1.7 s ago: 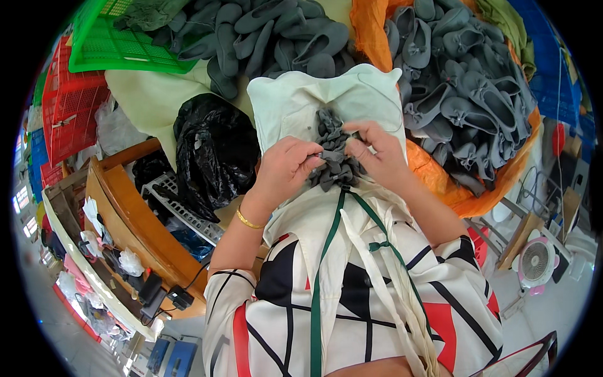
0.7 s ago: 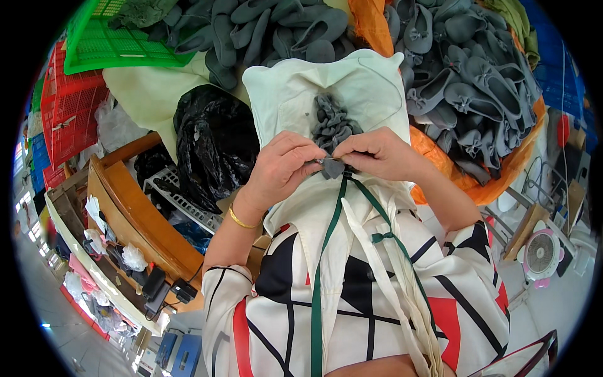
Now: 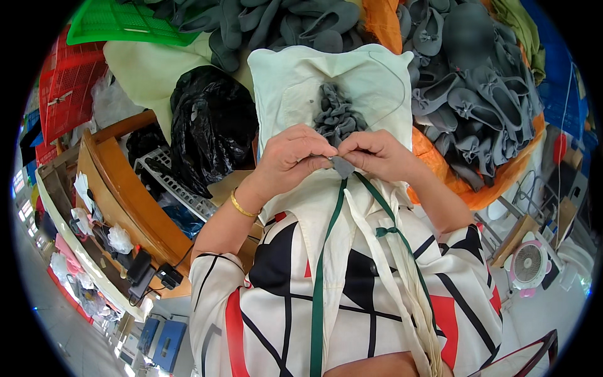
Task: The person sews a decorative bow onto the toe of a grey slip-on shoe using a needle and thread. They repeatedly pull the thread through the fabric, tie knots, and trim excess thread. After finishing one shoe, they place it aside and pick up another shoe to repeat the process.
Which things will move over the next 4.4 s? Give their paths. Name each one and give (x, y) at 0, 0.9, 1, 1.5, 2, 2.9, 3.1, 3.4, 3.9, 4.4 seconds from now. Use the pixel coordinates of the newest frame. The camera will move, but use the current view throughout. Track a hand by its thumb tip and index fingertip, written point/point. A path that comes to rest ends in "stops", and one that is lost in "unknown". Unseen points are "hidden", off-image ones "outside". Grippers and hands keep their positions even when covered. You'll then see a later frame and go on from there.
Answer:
grey fabric bow: (338, 164) (339, 168) (336, 160) (333, 154) (327, 153) (328, 111) (345, 109) (370, 80) (370, 81) (366, 86)
sewing needle with grey thread: (338, 154) (340, 159) (339, 151) (338, 149) (356, 131) (385, 105) (358, 105) (378, 78) (378, 78) hidden
left hand: (329, 165)/(334, 152) (331, 170)/(335, 157) (331, 165)/(334, 154) (337, 162)/(337, 154) (333, 157)/(334, 146) (337, 112)/(335, 108) (349, 113)/(351, 114) (309, 60)/(316, 60) (274, 58)/(273, 59) (331, 48)/(326, 41)
right hand: (347, 159)/(341, 159) (344, 162)/(343, 165) (344, 157)/(341, 159) (339, 152)/(331, 140) (333, 176)/(329, 170) (393, 112)/(396, 95) (362, 113)/(361, 106) (378, 80)/(381, 76) (376, 88)/(379, 76) (372, 93)/(373, 82)

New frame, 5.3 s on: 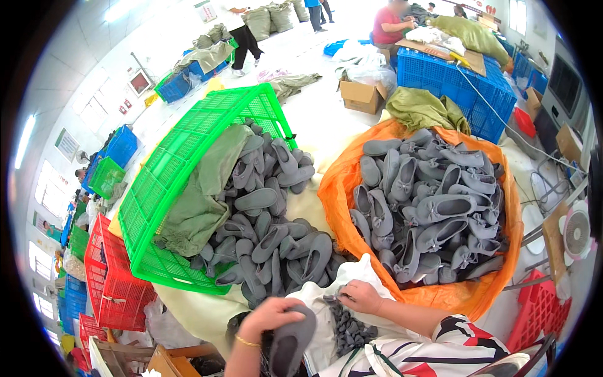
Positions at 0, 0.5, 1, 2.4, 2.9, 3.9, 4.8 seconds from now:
grey fabric bow: (333, 299) (331, 304) (319, 310) hidden hidden hidden hidden
grey slip-on shoe: (291, 339) (321, 339) (317, 334) (311, 338) (310, 338) (308, 343) (320, 318)
sewing needle with grey thread: hidden hidden (326, 305) (325, 334) (325, 335) (321, 333) hidden
left hand: (301, 316)/(304, 309) (327, 339)/(318, 338) (320, 341)/(318, 334) (316, 335)/(316, 333) (318, 336)/(317, 335) (322, 336)/(322, 332) (340, 333)/(336, 328)
right hand: (342, 299)/(344, 295) (339, 303)/(342, 299) (327, 309)/(326, 310) (334, 338)/(333, 337) (332, 336)/(332, 336) (322, 330)/(324, 325) (346, 319)/(348, 322)

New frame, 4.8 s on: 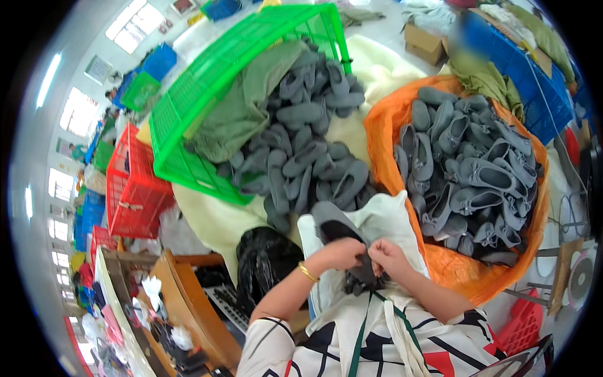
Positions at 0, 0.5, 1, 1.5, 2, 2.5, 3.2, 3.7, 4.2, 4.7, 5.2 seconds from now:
grey slip-on shoe: (345, 241) (359, 249) (360, 244) (359, 244) stops
sewing needle with grey thread: hidden hidden (424, 245) (471, 221) (386, 245) (365, 259) (363, 260) (364, 261) (370, 264) (370, 266) (372, 268)
left hand: (358, 264)/(356, 258) (368, 246)/(371, 240) (362, 252)/(362, 253) (367, 262)/(358, 251) (361, 261)/(359, 259) (353, 255)/(356, 259) (352, 255)/(356, 258) (353, 256)/(356, 256) (359, 258)/(360, 255) (361, 258)/(362, 256) (364, 263)/(365, 258)
right hand: (370, 250)/(372, 254) (379, 247)/(380, 251) (433, 218)/(434, 224) (485, 216)/(484, 220) (390, 247)/(387, 246) (373, 266)/(371, 264) stops

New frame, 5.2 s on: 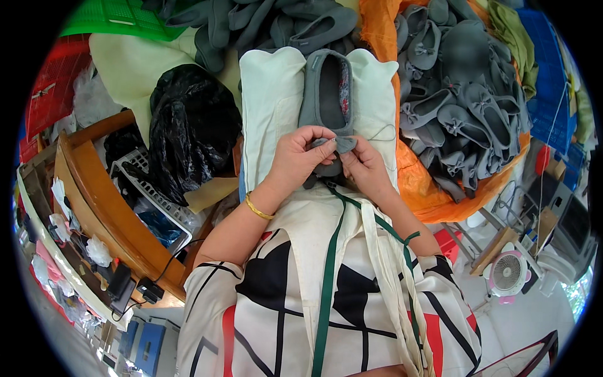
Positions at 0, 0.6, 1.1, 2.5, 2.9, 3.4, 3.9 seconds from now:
grey fabric bow: (336, 144) (336, 145) (336, 148) (339, 151) (323, 152) (314, 160) (327, 174)
sewing needle with grey thread: (339, 154) (339, 155) (343, 157) (342, 162) (325, 134) (323, 152) (386, 143)
left hand: (332, 144)/(333, 137) (333, 145)/(333, 139) (330, 146)/(332, 141) (333, 150)/(334, 146) (326, 151)/(325, 148) (322, 163)/(321, 158) (319, 178)/(323, 166)
right hand: (342, 152)/(336, 147) (341, 150)/(338, 147) (345, 153)/(337, 145) (349, 162)/(334, 135) (326, 137)/(330, 135) (328, 158)/(332, 156) (400, 128)/(392, 140)

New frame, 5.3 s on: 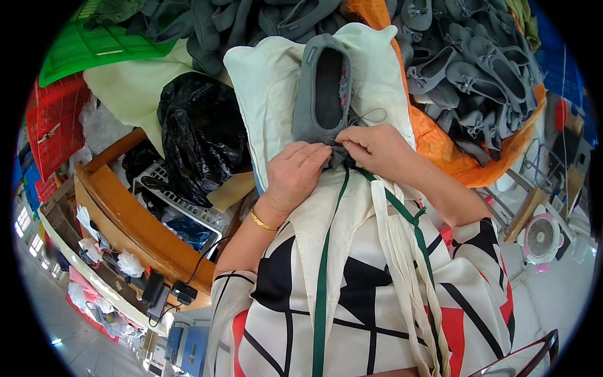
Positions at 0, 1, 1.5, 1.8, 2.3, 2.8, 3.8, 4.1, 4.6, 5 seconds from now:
grey fabric bow: (334, 152) (335, 153) (335, 152) (333, 152) (330, 153) (327, 154) (326, 154) (325, 156) (324, 154) (322, 152)
sewing needle with grey thread: (336, 142) (334, 143) (330, 140) (328, 134) (323, 124) (317, 113) (327, 134) (383, 85) (385, 70) (327, 149)
left hand: (318, 159)/(328, 150) (324, 159)/(329, 151) (321, 159)/(330, 152) (331, 162)/(335, 154) (329, 164)/(332, 155) (320, 159)/(321, 151) (317, 161)/(317, 151) (314, 161)/(317, 153) stops
right hand: (349, 145)/(343, 140) (345, 142)/(340, 139) (338, 141)/(338, 137) (332, 132)/(335, 124) (326, 135)/(325, 133) (316, 113)/(319, 119) (340, 136)/(337, 135) (391, 86)/(380, 84) (395, 77)/(389, 73) (340, 153)/(338, 151)

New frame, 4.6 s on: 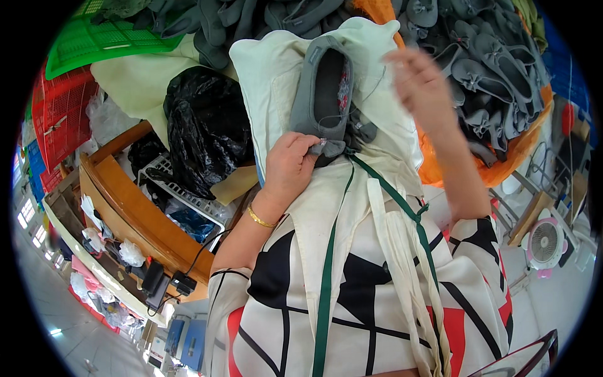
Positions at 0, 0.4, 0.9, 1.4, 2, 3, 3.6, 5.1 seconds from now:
sewing needle with grey thread: (385, 61) (328, 140) (328, 140) (324, 139) (323, 138) (313, 136) (277, 111) (321, 107)
right hand: (396, 68)/(390, 64) (340, 144)/(339, 143) (342, 146)/(338, 144) (332, 148)/(332, 140) (331, 147)/(333, 140) (320, 133)/(327, 131) (283, 113)/(293, 112) (339, 133)/(338, 124)

